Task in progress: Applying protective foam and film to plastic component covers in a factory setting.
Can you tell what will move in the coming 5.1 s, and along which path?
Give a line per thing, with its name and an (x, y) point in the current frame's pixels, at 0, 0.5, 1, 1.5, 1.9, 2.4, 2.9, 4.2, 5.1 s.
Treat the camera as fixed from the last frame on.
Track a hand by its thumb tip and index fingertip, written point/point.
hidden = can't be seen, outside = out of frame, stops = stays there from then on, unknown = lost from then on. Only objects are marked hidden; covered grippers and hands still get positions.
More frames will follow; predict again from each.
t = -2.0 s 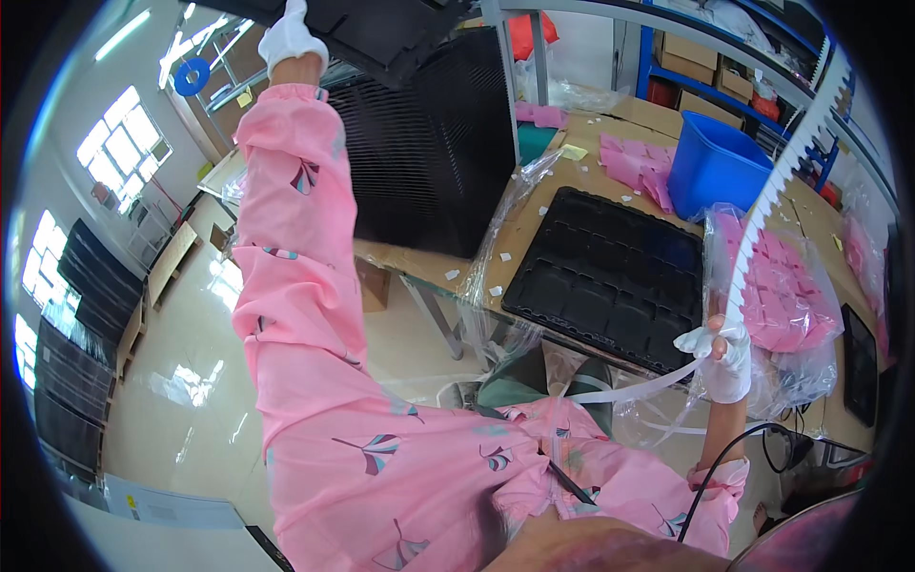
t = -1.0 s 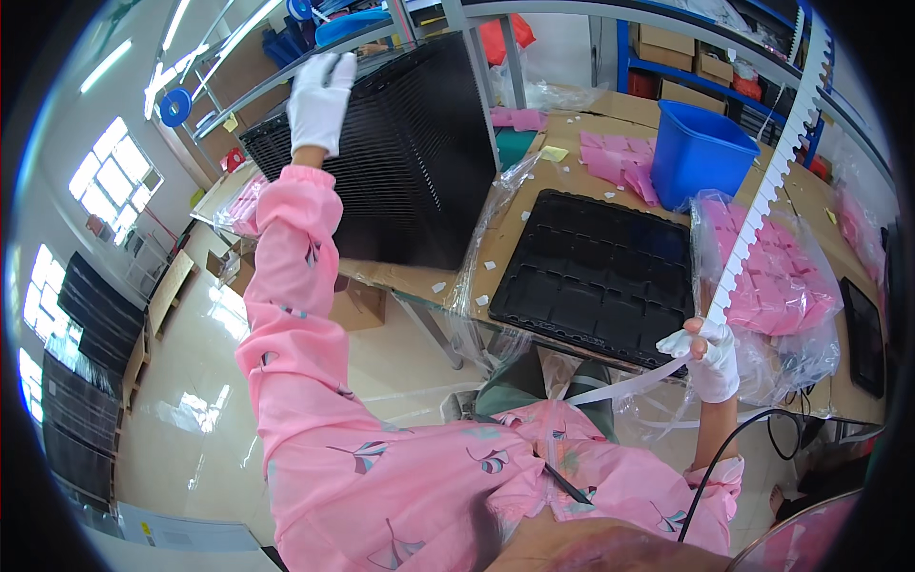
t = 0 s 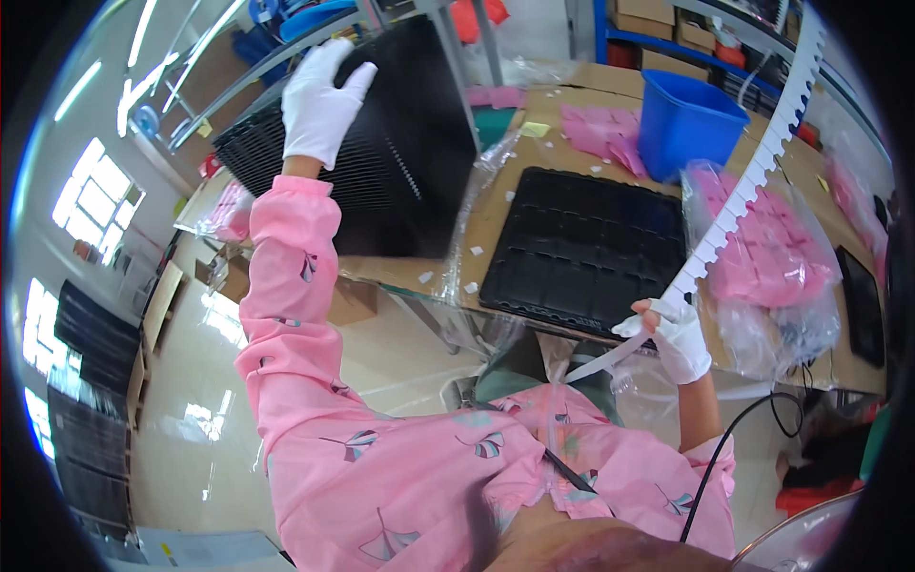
black plastic tray: (350, 54) (338, 55) (346, 49) (342, 53) (344, 52) (389, 32) hidden hidden hidden
long white strip of adhesive tabs: (738, 203) (732, 199) (731, 200) (734, 201) (730, 201) (708, 214) (667, 228) (666, 217) (679, 219)
left hand: (368, 68)/(348, 45) (333, 79)/(328, 67) (337, 76)/(334, 67) (328, 78)/(327, 71) (331, 78)/(328, 69) (403, 64)/(391, 39) (695, 213)/(697, 198) (669, 220)/(667, 227) (670, 220)/(679, 229)
right hand: (642, 315)/(633, 308) (630, 314)/(621, 304) (636, 314)/(626, 305) (631, 319)/(623, 310) (630, 319)/(618, 310) (615, 313)/(603, 306) (595, 295)/(584, 294) (665, 247)/(676, 227) (670, 244)/(673, 231)

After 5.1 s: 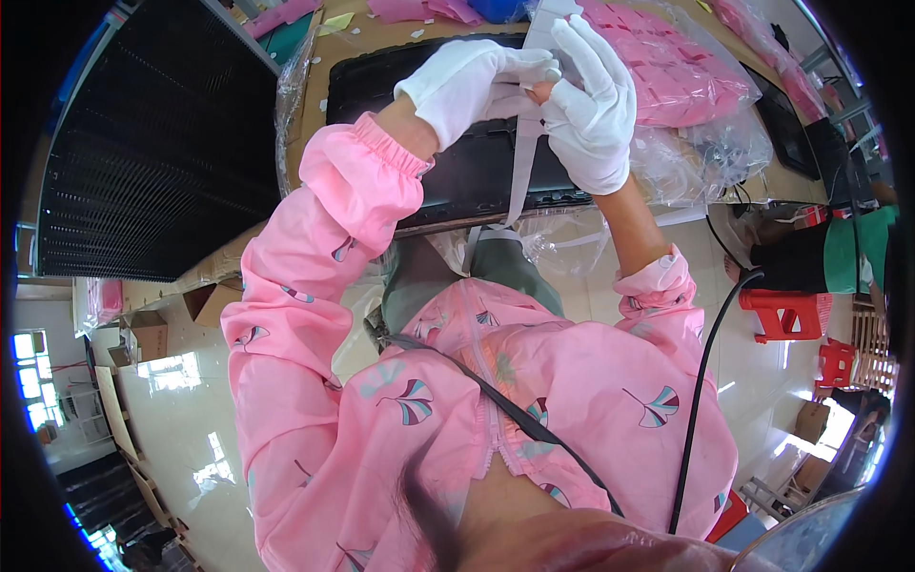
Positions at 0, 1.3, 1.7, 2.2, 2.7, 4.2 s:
long white strip of adhesive tabs: (540, 50) (477, 118) (509, 80) (526, 47) (524, 43) (675, 100)
small white adhesive tab: (548, 86) (554, 178) stops
small white adhesive tab: hidden hidden hidden (514, 95) (508, 94) (384, 203)
left hand: (528, 55)/(545, 63) (511, 47)/(510, 71) (521, 56)/(523, 71) (542, 66)/(535, 76) (533, 61)/(526, 83) (641, 152)/(634, 150)
right hand: (538, 84)/(536, 67) (561, 171)/(562, 175) (556, 136)/(557, 115) (515, 108)/(527, 86) (517, 107)/(523, 97) (378, 197)/(380, 193)

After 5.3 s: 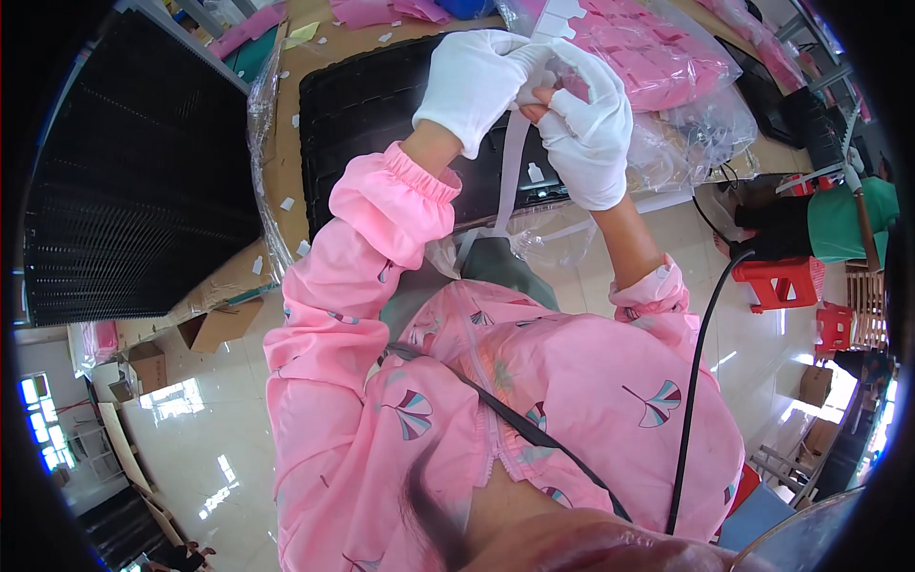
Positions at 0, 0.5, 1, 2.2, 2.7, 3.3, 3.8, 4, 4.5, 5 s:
long white strip of adhesive tabs: (552, 31) (489, 21) outside outside outside (429, 20) (434, 80) (461, 138) stops
small white adhesive tab: (538, 86) (528, 78) (500, 51) (495, 52) (484, 45) stops
small white adhesive tab: hidden hidden hidden hidden hidden (448, 83) (397, 69) (353, 79) (341, 87) (342, 90)
left hand: (550, 53)/(541, 57) (518, 32)/(517, 41) (438, 24)/(441, 29) (410, 22)/(416, 30) (434, 22)/(436, 30) (452, 39)/(457, 40) (484, 120)/(491, 121) (387, 186)/(377, 164) (339, 217)/(319, 198) (339, 219)/(320, 200)
right hand: (537, 106)/(539, 89) (527, 102)/(531, 95) (508, 44)/(503, 48) (497, 49)/(497, 47) (501, 30)/(496, 15) (453, 94)/(453, 83) (401, 58)/(393, 58) (352, 71)/(351, 73) (339, 78)/(339, 83) (342, 90)/(340, 84)

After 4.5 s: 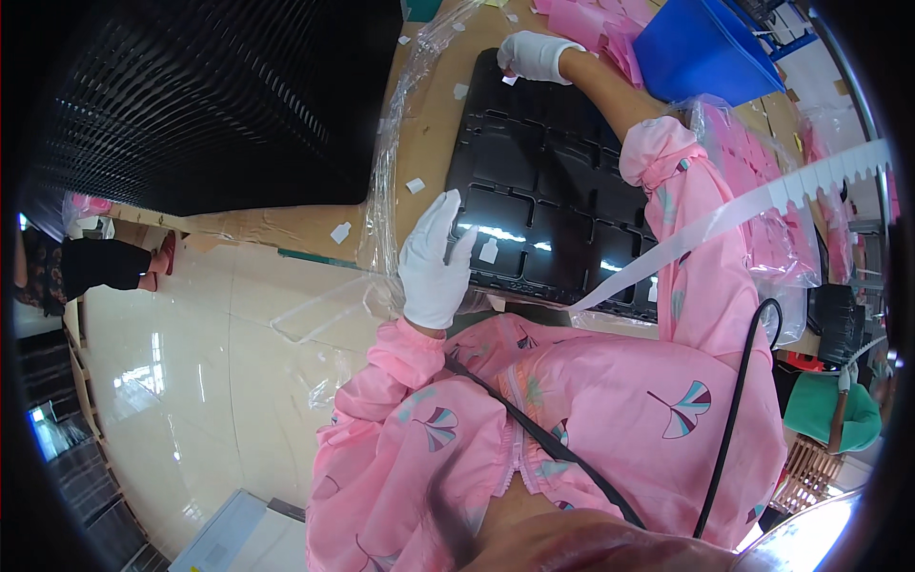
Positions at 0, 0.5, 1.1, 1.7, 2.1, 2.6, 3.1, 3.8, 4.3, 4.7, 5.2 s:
small white adhesive tab: (489, 250) (489, 250) (489, 250) (489, 250) (487, 253) (486, 253) (486, 265) (515, 270) hidden hidden hidden
left hand: (466, 231)/(455, 199) (463, 232)/(455, 202) (446, 219)/(437, 189) (449, 246)/(440, 212) (449, 246)/(437, 211) (449, 253)/(439, 219) (458, 247)/(463, 221) (469, 254)/(455, 218) (584, 255)/(591, 233) (603, 262)/(608, 245) (603, 268)/(608, 249)
right hand: (514, 69)/(508, 73) (508, 82)/(507, 73) (523, 153)/(513, 144) (509, 227)/(502, 223) (508, 233)/(506, 227) (500, 236)/(503, 227) (501, 245)/(504, 238) (539, 245)/(533, 238) (652, 251)/(648, 239) (658, 270)/(655, 262) (653, 281)/(656, 278)

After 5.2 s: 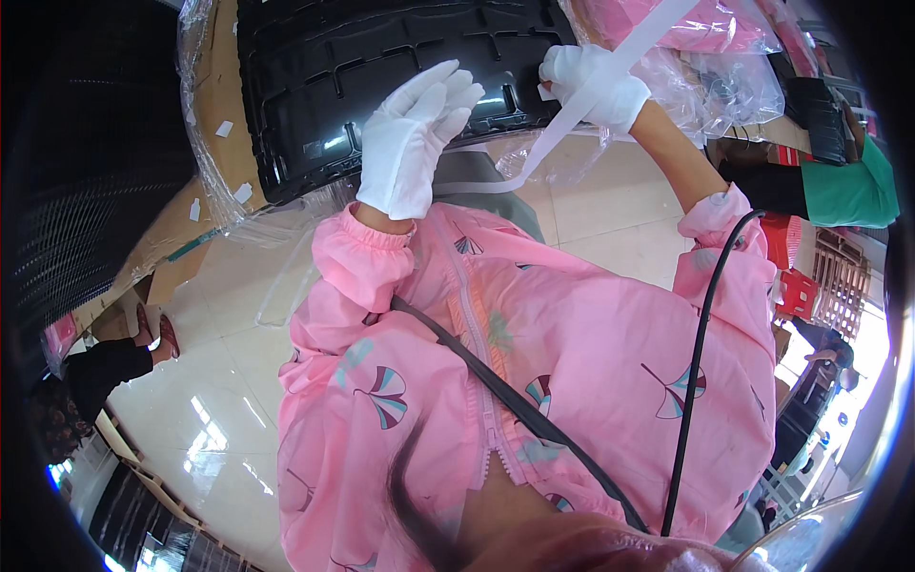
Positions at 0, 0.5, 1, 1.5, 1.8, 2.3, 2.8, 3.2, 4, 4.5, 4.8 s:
left hand: (441, 86)/(449, 66) (446, 86)/(451, 66) (449, 79)/(460, 65) (453, 48)/(462, 32) (440, 51)/(454, 40) (442, 52)/(456, 41) (442, 53)/(454, 38) (445, 52)/(457, 37) (447, 54)/(461, 39) stops
right hand: (554, 86)/(555, 81) (559, 89)/(562, 87) (559, 91)/(559, 90) outside outside outside outside outside outside outside outside

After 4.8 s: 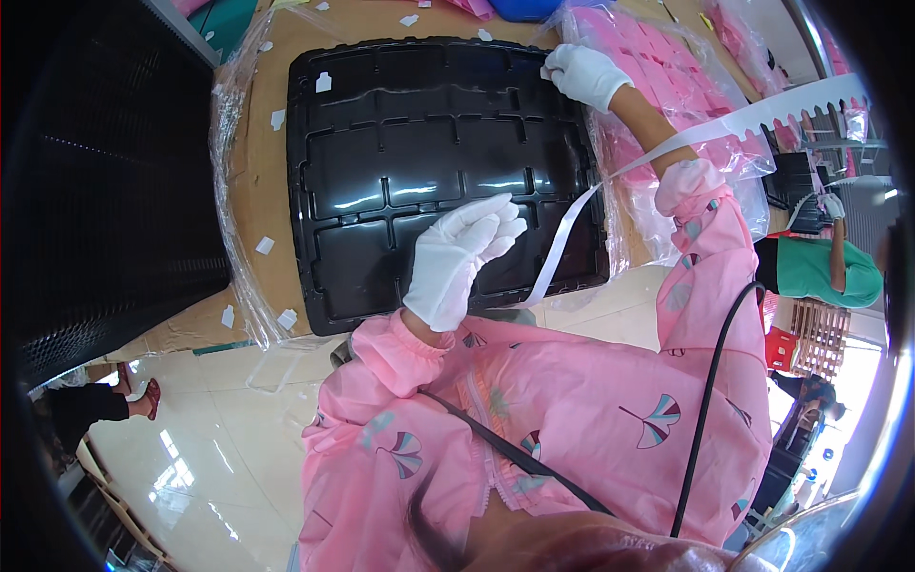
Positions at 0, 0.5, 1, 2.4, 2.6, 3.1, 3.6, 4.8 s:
small white adhesive tab: (546, 73) (543, 73) (506, 154) hidden hidden hidden hidden hidden
small white adhesive tab: (323, 83) (323, 83) (323, 83) (322, 84) (321, 85) (324, 88) (349, 135) hidden
left hand: (491, 221)/(500, 198) (493, 220)/(502, 197) (472, 201)/(487, 187) (399, 219)/(409, 191) (403, 221)/(412, 191) (402, 217)/(412, 188) (382, 204)/(395, 180) outside
right hand: (549, 74)/(550, 69) (549, 74)/(547, 71) (531, 156)/(522, 156) (338, 74)/(343, 67) (341, 75)/(348, 67) (351, 82)/(352, 77) (407, 111)/(399, 115) (657, 69)/(655, 55)

